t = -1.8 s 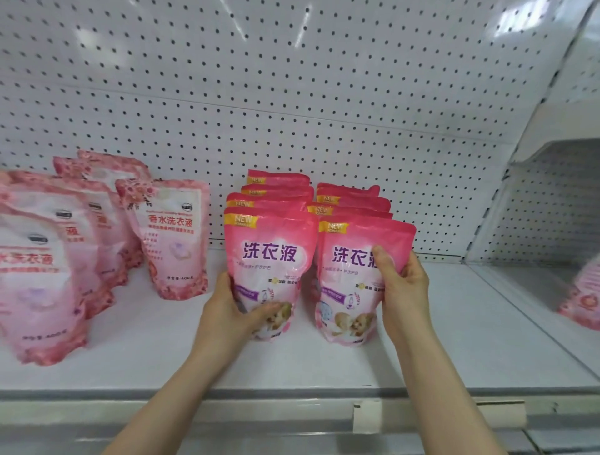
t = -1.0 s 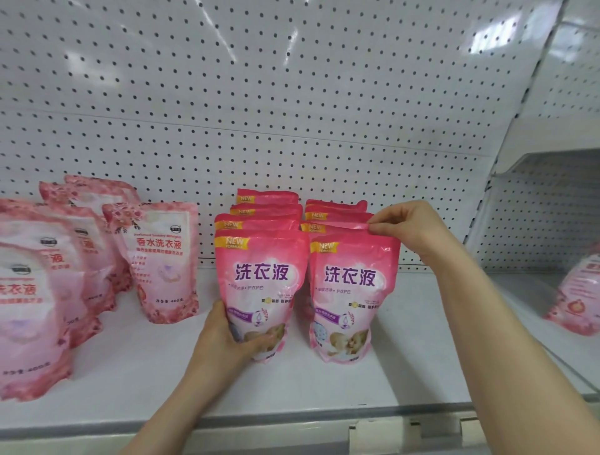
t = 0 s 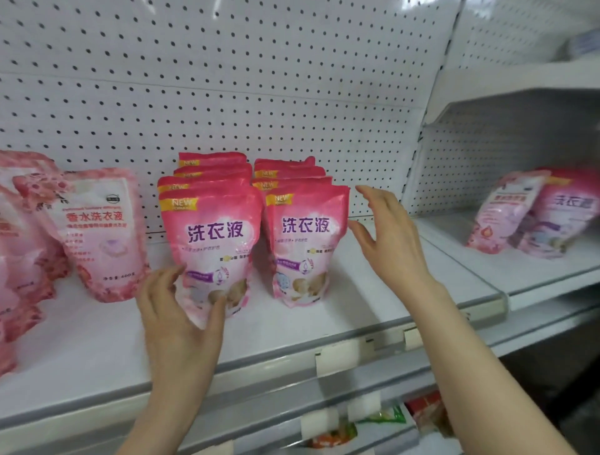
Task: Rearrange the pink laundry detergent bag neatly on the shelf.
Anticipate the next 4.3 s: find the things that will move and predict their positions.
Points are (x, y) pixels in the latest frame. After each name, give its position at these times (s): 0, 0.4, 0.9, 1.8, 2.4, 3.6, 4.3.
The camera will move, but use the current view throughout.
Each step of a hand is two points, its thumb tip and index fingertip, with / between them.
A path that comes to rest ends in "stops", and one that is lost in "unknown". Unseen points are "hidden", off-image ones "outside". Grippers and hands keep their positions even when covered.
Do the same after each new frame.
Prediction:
pale pink floral detergent pouch: (503, 212) (503, 212) (503, 212) (519, 223) (512, 228) (357, 332) (79, 371)
hot pink detergent pouch: (561, 216) (561, 216) (574, 216) (552, 224) (557, 223) (404, 274) (217, 289)
left hand: (222, 297)/(181, 267) (393, 281)/(398, 257) (507, 231)/(477, 211) (516, 232)/(509, 216) (530, 241)/(511, 220) (365, 322)/(332, 314) (80, 371)/(52, 355)
right hand: (355, 222)/(359, 189) (473, 266)/(475, 246) (576, 230)/(597, 217) (535, 236)/(543, 232) (542, 237)/(552, 227) (420, 272)/(412, 257) (209, 293)/(218, 258)

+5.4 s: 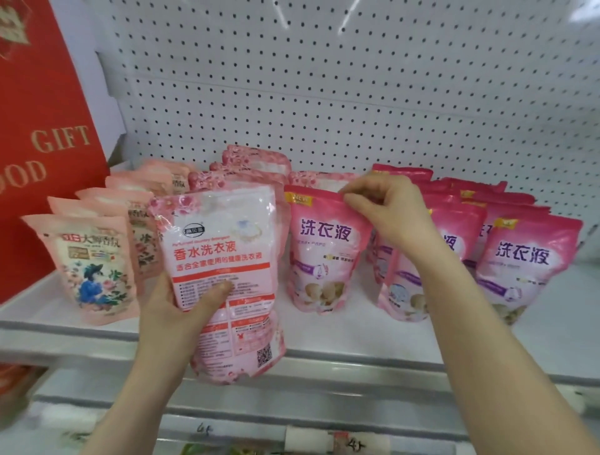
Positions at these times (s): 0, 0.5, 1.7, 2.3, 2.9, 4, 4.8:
pale pink floral detergent pouch: (225, 284) (206, 273) (210, 283) (199, 289) (224, 286) (337, 249) (343, 250)
hot pink detergent pouch: (324, 250) (325, 252) (325, 252) (325, 252) (323, 252) (552, 309) (444, 284)
pale pink floral detergent pouch: (319, 180) (326, 190) (333, 195) (329, 185) (319, 182) stops
left hand: (228, 291)/(212, 265) (210, 279)/(190, 255) (213, 291)/(193, 267) (210, 291)/(181, 270) (227, 292)/(207, 268) (343, 257)/(318, 232) (461, 358)/(422, 288)
right hand: (345, 196)/(340, 190) (333, 188)/(324, 177) (321, 166)/(338, 185) (339, 164)/(317, 152) (331, 217)/(339, 206) outside/(598, 263) (503, 235)/(506, 225)

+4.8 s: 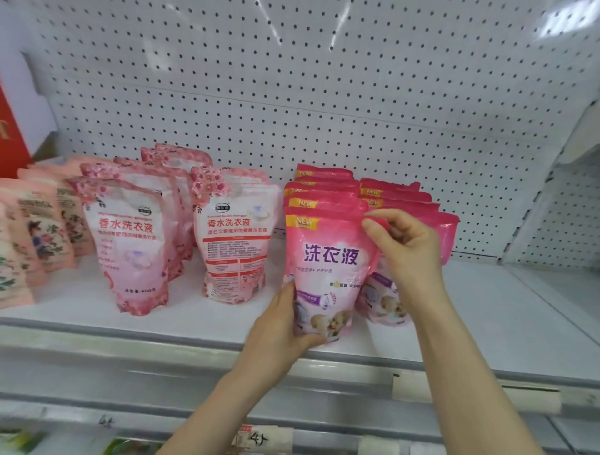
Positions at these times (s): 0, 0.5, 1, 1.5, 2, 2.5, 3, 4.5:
left hand: (331, 344)/(309, 278) (234, 310)/(227, 273) (243, 318)/(209, 248) (220, 285)/(208, 249) (219, 307)/(218, 265) (210, 312)/(213, 269) (272, 257)/(285, 235) outside
right hand: (365, 225)/(365, 215) (257, 174)/(244, 154) (247, 177)/(229, 166) (219, 197)/(228, 197) (222, 191)/(226, 188) (230, 193)/(232, 187) (384, 234)/(387, 207) outside

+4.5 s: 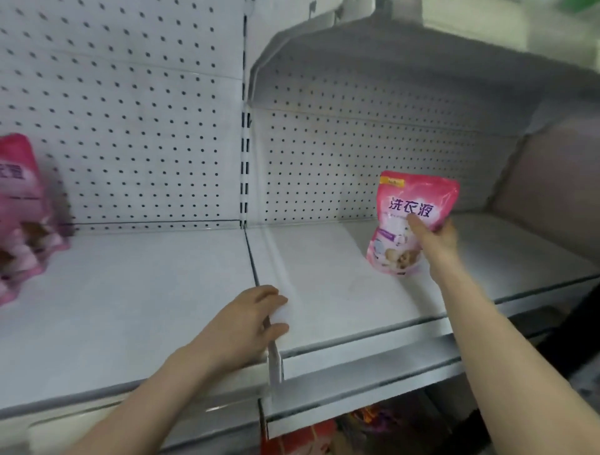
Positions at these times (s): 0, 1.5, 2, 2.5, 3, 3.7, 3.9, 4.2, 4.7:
hot pink detergent pouch: (409, 223) outside outside outside outside stops
left hand: (286, 322)/(287, 293) outside outside outside unknown
right hand: (407, 219)/(422, 214) outside outside outside unknown

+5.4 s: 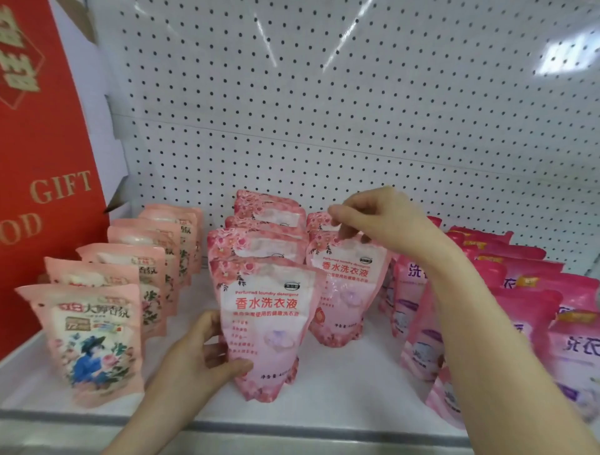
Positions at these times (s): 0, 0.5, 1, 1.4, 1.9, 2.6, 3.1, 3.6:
pale pink floral detergent pouch: (346, 286) (313, 243) stops
pale pink floral detergent pouch: (265, 326) (349, 315) (348, 316) (349, 315) (341, 304) stops
pale pink floral detergent pouch: (258, 246) (258, 246) (260, 302) (258, 305) (255, 287) stops
peach illustrated detergent pouch: (91, 342) (91, 342) (91, 342) (91, 342) (91, 342) (102, 339) (109, 340) (106, 338)
peach illustrated detergent pouch: (96, 273) (96, 273) (96, 273) (96, 273) (96, 273) (96, 273) (127, 275) (124, 271)
left hand: (247, 373)/(237, 331) (263, 308)/(212, 273) (245, 294)/(252, 282) (239, 299)/(247, 285) (210, 351)/(170, 305) (116, 386)/(80, 332) (111, 386)/(88, 343) (108, 388)/(84, 339)
right hand: (325, 211)/(329, 224) (361, 279)/(374, 278) (349, 267)/(352, 251) (353, 268)/(355, 253) (313, 228)/(304, 211) (164, 260)/(157, 253) (135, 274)/(137, 269) (131, 271)/(136, 268)

